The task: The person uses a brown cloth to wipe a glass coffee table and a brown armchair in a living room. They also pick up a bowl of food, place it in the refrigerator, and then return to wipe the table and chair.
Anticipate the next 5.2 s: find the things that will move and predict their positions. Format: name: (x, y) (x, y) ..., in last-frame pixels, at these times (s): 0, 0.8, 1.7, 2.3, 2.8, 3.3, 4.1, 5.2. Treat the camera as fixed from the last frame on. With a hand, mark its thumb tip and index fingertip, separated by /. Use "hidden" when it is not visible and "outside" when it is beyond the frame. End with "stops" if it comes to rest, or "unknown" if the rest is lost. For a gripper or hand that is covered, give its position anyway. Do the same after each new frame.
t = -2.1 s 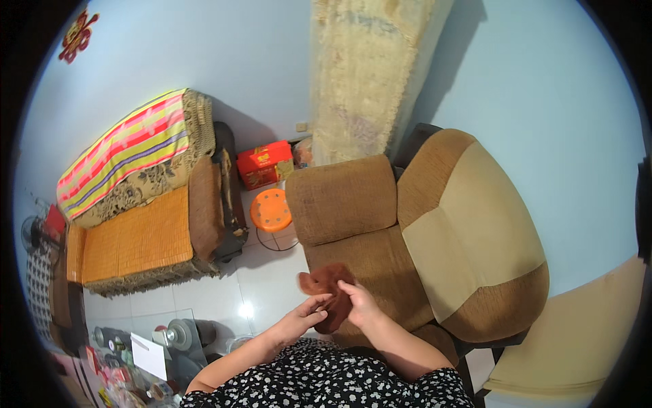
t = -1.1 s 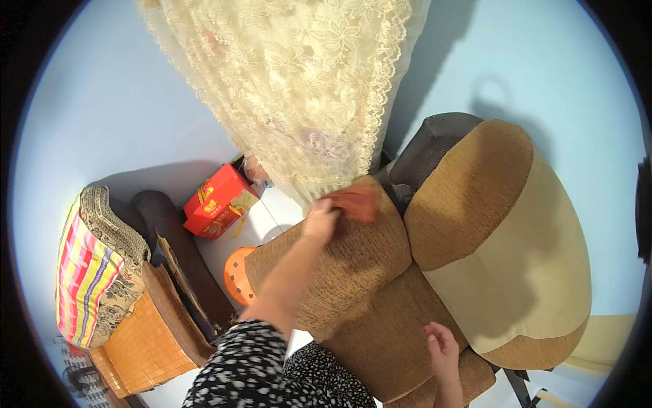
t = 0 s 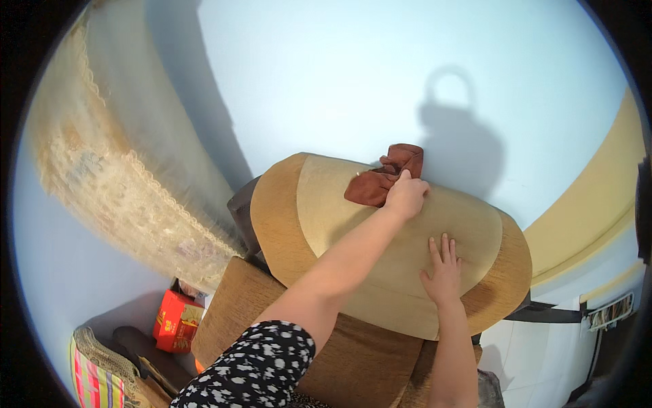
brown cloth: (385, 176) (467, 193) (517, 222) (521, 222) (473, 347) outside outside outside
left hand: (415, 197)/(423, 189) (324, 190)/(321, 174) (321, 192)/(318, 175) (321, 191)/(316, 174) (315, 181)/(309, 164) (316, 180)/(310, 164) outside/(335, 405) outside
right hand: (426, 273)/(434, 240) (474, 212)/(471, 208) (514, 234)/(513, 229) (517, 251)/(514, 241) (471, 365)/(476, 358) outside outside outside

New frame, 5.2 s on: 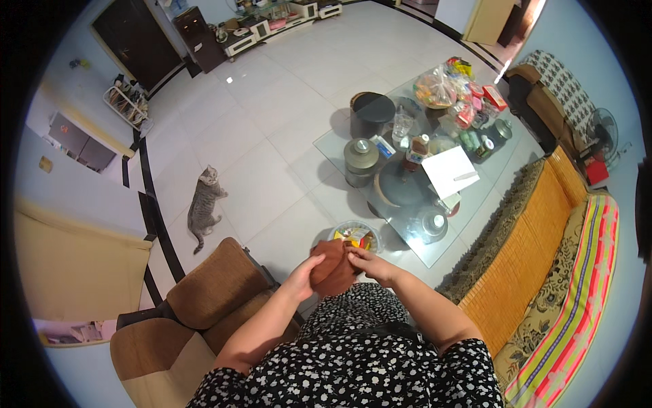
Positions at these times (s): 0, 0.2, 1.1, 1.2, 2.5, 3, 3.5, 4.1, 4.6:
brown cloth: (332, 267) (335, 261) (411, 248) (415, 250) (347, 167) (382, 197) (420, 259) (444, 224) (444, 224)
left hand: (320, 256)/(332, 254) (328, 250)/(343, 249) (407, 236)/(413, 224) (408, 240)/(413, 226) (358, 167)/(345, 162) (390, 199)/(379, 195) (428, 254)/(417, 254) (450, 217)/(444, 215) (449, 216)/(444, 215)
right hand: (349, 257)/(346, 252) (353, 257)/(342, 262) (420, 252)/(411, 248) (421, 257)/(413, 253) (456, 223)/(445, 218) (452, 218)/(442, 210) (475, 201)/(470, 190) (466, 185)/(461, 175) (471, 187)/(465, 177)

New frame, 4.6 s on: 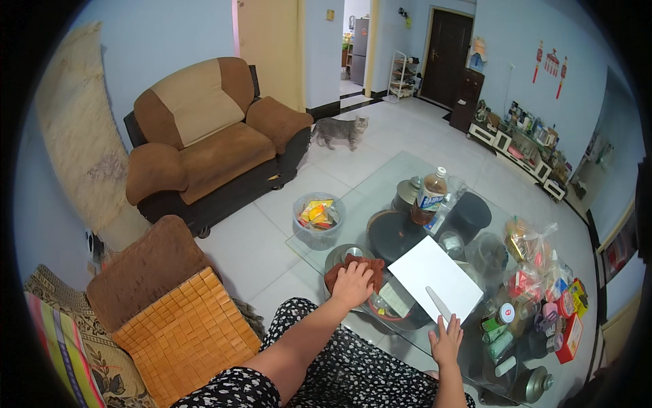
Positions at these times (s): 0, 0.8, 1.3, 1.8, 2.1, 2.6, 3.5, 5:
brown cloth: (356, 274) (379, 280) (446, 347) (431, 328) (448, 330) (448, 338) stops
white paper sheet: (435, 282) (435, 282) (420, 275) (375, 257) (374, 249) stops
gray knife: (439, 304) (439, 304) (431, 305) (382, 280) (385, 273) stops
green-labeled jar with white lid: (499, 317) (499, 317) (499, 317) (499, 317) (499, 317) (491, 299) (466, 255) (466, 255)
small clear glass: hidden (528, 310) (528, 310) (528, 310) (528, 310) (528, 310) (529, 308) (424, 227)
left hand: (371, 286)/(369, 273) (374, 271)/(378, 265) (422, 307)/(423, 286) (371, 291)/(370, 267) (372, 281)/(369, 259) stops
right hand: (429, 333)/(441, 317) (418, 324)/(433, 307) (451, 342)/(460, 332) (415, 330)/(429, 312) (454, 336)/(473, 325) (479, 299)/(498, 296) (522, 309)/(538, 307) (428, 277)/(445, 257)

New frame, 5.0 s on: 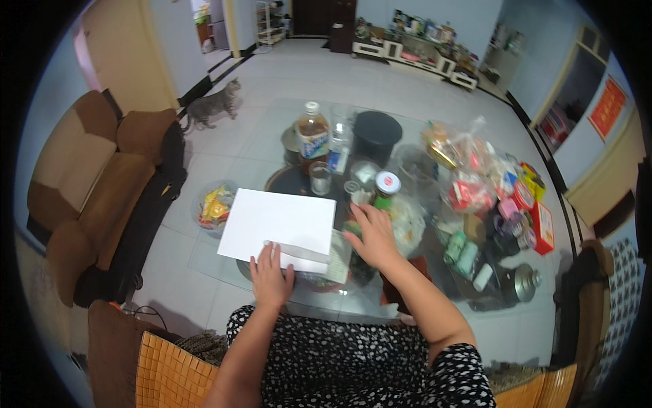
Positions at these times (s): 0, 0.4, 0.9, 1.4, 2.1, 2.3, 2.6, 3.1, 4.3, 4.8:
brown cloth: (403, 285) (391, 280) (491, 293) (466, 282) (475, 285) (481, 288) (481, 288) (481, 288) (441, 245) (527, 282)
left hand: (289, 268)/(277, 246) (340, 277)/(335, 253) (397, 286)/(399, 264) (394, 286)/(399, 264) (404, 276)/(403, 260) (378, 263)/(392, 260) (271, 276)/(279, 271) (152, 179)/(163, 178) (374, 291)/(379, 271) (371, 292)/(376, 272)
right hand: (349, 234)/(359, 204) (379, 288)/(386, 263) (487, 294)/(495, 281) (509, 282)/(515, 275) (492, 264)/(490, 260) (401, 277)/(398, 270) (324, 288)/(319, 272) (337, 288)/(335, 270) (420, 260)/(428, 244) (514, 288)/(521, 281)

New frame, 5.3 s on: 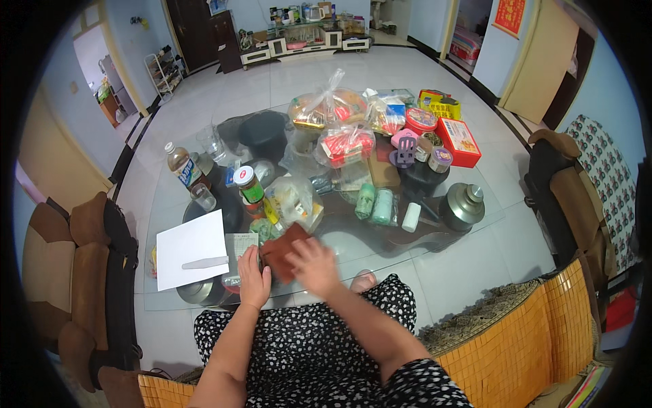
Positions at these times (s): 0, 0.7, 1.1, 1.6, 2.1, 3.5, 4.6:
brown cloth: (286, 252) (360, 204) (468, 213) (371, 244) (281, 269) (277, 264) (358, 174)
white paper sheet: (192, 250) (192, 250) (192, 250) (192, 250) (192, 253) (181, 239) (179, 238)
gray knife: (206, 263) (206, 263) (206, 263) (206, 263) (206, 263) (176, 259) (177, 261)
left hand: (268, 269)/(256, 248) (278, 272)/(266, 251) (278, 273)/(267, 252) (275, 267)/(267, 249) (212, 286)/(204, 273) (215, 259)/(209, 244) (259, 280)/(250, 262)
right hand: (302, 267)/(298, 251) (356, 225)/(362, 208) (455, 227)/(463, 216) (365, 265)/(372, 243) (289, 288)/(288, 268) (289, 286)/(283, 265) (349, 183)/(357, 170)

